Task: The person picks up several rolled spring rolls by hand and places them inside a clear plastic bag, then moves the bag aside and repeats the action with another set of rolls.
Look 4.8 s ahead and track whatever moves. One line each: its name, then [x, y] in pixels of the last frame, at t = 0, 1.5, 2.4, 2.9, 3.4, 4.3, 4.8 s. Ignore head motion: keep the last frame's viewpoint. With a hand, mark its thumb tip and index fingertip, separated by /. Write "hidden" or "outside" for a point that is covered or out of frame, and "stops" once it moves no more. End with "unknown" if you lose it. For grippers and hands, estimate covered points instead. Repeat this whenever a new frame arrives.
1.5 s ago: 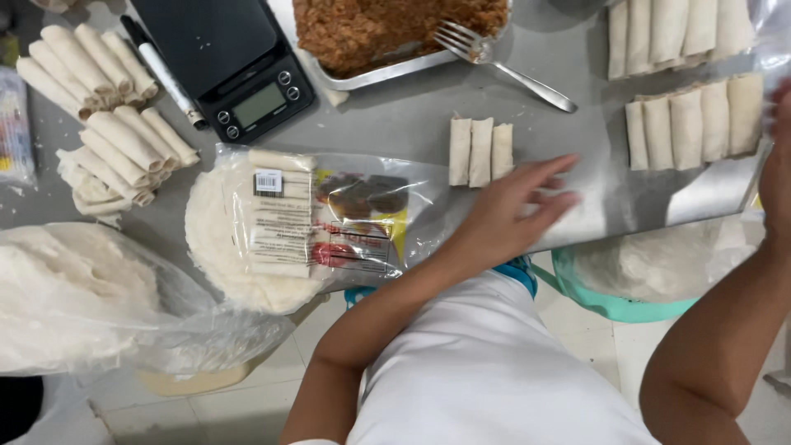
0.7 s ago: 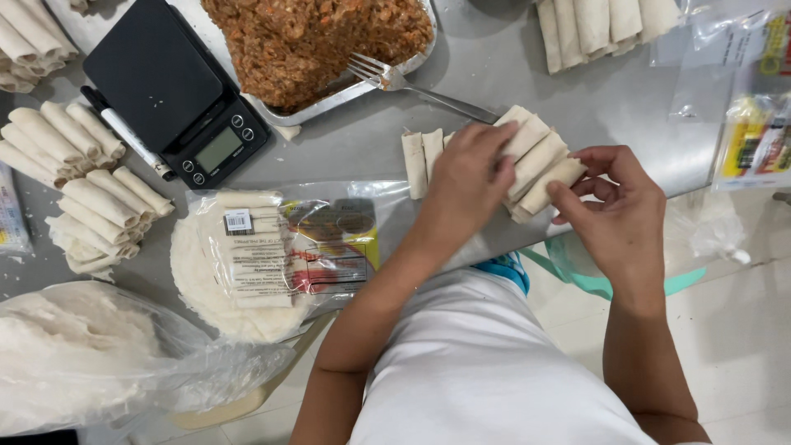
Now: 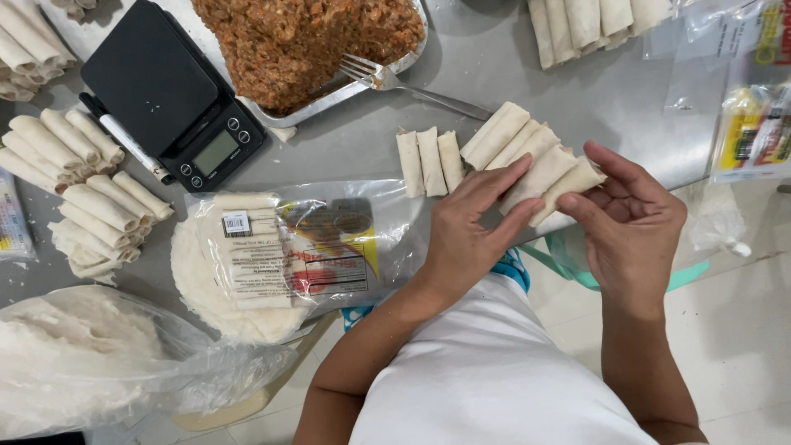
bunch of spring rolls: [550, 183] [575, 187] [554, 197] [492, 190] [523, 203] [469, 211] [480, 238]
left hand: [540, 207]/[527, 157] [492, 150]/[495, 112] [502, 204]/[516, 180] [431, 204]/[416, 170] [442, 180]/[416, 143] [389, 224]/[393, 189] [458, 278]/[429, 228]
right hand: [559, 200]/[593, 145] [559, 171]/[569, 141] [506, 192]/[534, 150] [462, 192]/[483, 151] [477, 213]/[503, 162] [445, 230]/[464, 197] [465, 276]/[462, 233]

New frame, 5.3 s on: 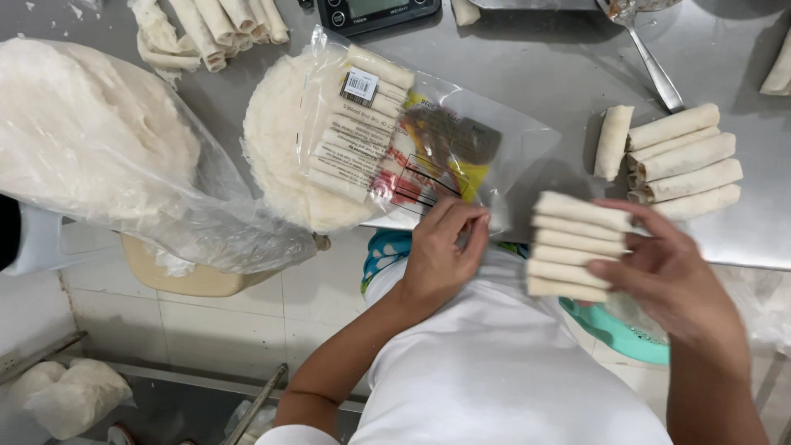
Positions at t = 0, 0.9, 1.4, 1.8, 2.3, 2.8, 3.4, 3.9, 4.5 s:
clear printed plastic bag: [418, 138] [404, 139] [407, 125] [418, 142] [422, 128] [414, 126] [415, 130] [422, 130] [411, 131]
bunch of spring rolls: [577, 247] [393, 133] [352, 133] hidden hidden hidden hidden hidden hidden
single spring roll: [695, 203] [695, 203] [695, 203] [695, 203] [695, 203] [695, 203] [695, 203] [685, 207] [550, 229]
left hand: [484, 218]/[488, 215] [501, 223]/[496, 226] [508, 205]/[505, 208] [409, 124]/[380, 67] [510, 221]/[520, 179] [485, 198]/[486, 192] [497, 189]/[494, 190] [506, 187]/[507, 184] [511, 215]/[507, 211]
right hand: [595, 273]/[594, 210] [422, 164]/[421, 115] [395, 142]/[380, 117] [488, 150]/[459, 136] [599, 171]/[600, 135] [552, 238]/[554, 235] [547, 257]/[550, 257] [704, 195]/[725, 196] [572, 246]/[574, 211]

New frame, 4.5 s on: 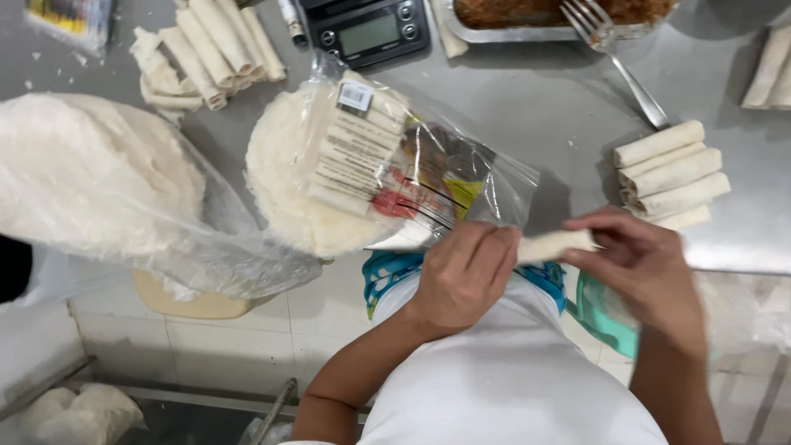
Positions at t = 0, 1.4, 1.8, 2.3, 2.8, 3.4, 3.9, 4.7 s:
clear printed plastic bag: [414, 161] [395, 165] [396, 163] [399, 164] [388, 157] [391, 164] [398, 173] [400, 178]
single spring roll: [554, 245] [366, 200] [360, 194] hidden hidden hidden hidden hidden
left hand: [516, 238]/[512, 235] [501, 260]/[508, 251] [510, 255]/[511, 249] [518, 239]/[521, 232] [502, 235]/[507, 227] [296, 137]/[286, 126] [338, 115]/[299, 88] [651, 162]/[673, 127]
right hand: [577, 261]/[576, 226] [426, 187]/[414, 162] [453, 176]/[445, 149] [462, 178]/[457, 142] [457, 187]/[456, 143] [383, 211]/[379, 141] [376, 215]/[369, 143] [766, 212]/[785, 186]

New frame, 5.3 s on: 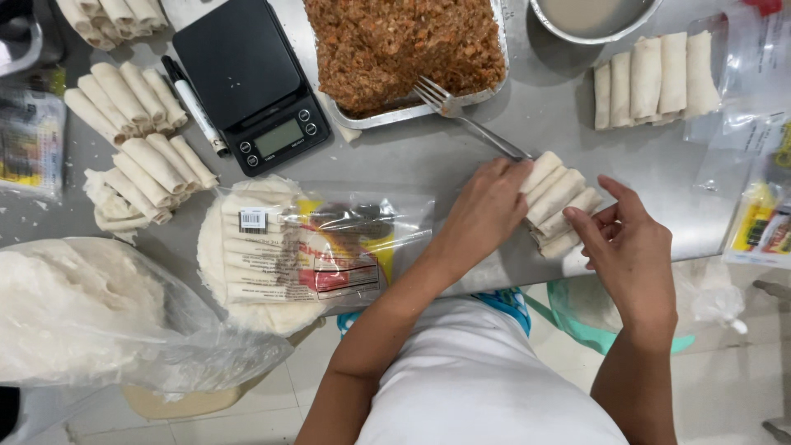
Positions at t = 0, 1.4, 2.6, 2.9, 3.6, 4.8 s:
bunch of spring rolls: [556, 198] [510, 204] [498, 208] [498, 208] [605, 239] [541, 244]
left hand: [521, 197]/[533, 169] [492, 207]/[494, 176] [653, 357]/[683, 292] [650, 328]/[671, 268] [565, 221]/[572, 190] [482, 213]/[488, 180]
right hand: [569, 212]/[595, 180] [753, 17]/outside [667, 277]/[670, 236] [663, 262]/[660, 228] [627, 242]/[643, 203] [533, 228]/[532, 202]

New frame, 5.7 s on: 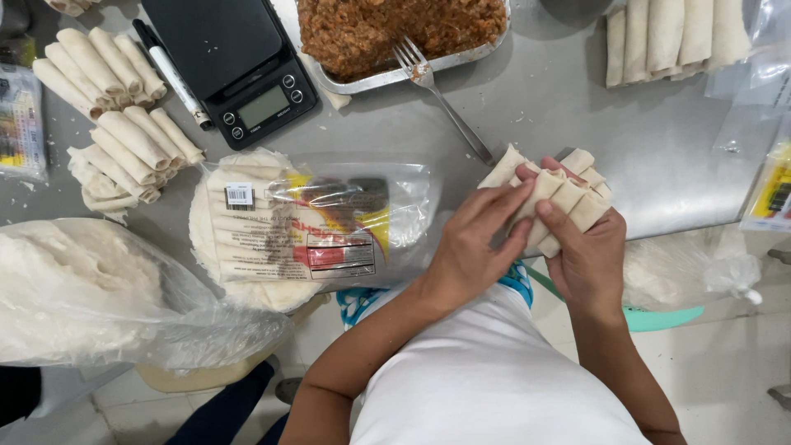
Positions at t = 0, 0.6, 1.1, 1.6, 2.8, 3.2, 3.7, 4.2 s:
bunch of spring rolls: [556, 208] [561, 217] [553, 208] [604, 221] [626, 210] [577, 190] [479, 182] [539, 166]
left hand: [529, 218]/[533, 180] [490, 191]/[489, 159] [510, 202]/[508, 179] [523, 201]/[517, 169] [555, 177]/[560, 147] [542, 189]/[533, 145] [463, 190]/[441, 143] [473, 237]/[438, 198]
right hand: [530, 198]/[546, 169] [540, 207]/[544, 175] [543, 195]/[556, 166] [578, 208]/[598, 183] [612, 202]/[634, 170] [575, 187]/[597, 149] [500, 224]/[521, 146] [546, 195]/[571, 132]

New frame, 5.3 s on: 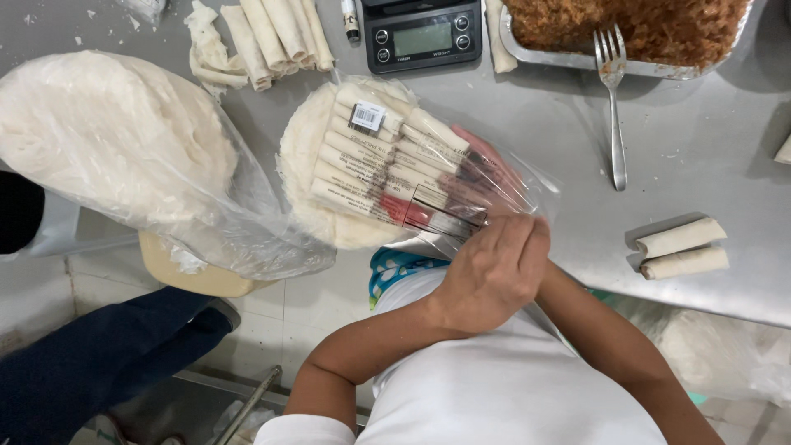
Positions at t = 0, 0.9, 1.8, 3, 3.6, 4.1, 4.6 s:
pair of spring rolls: [682, 248] [682, 248] [682, 248] [668, 222] [643, 261] [482, 224] [423, 202]
left hand: [537, 238]/[547, 221] [370, 165]/[348, 127] [594, 199]/[613, 178] [660, 232]/[667, 179] [609, 256]/[665, 238] [529, 259]/[578, 249] [519, 261]/[583, 246]
right hand: [447, 196]/[455, 128] [475, 210]/[479, 200] [736, 257]/[733, 255] [682, 232]/[704, 195] [664, 277]/[656, 232] [510, 243]/[502, 214] [469, 208]/[455, 179]

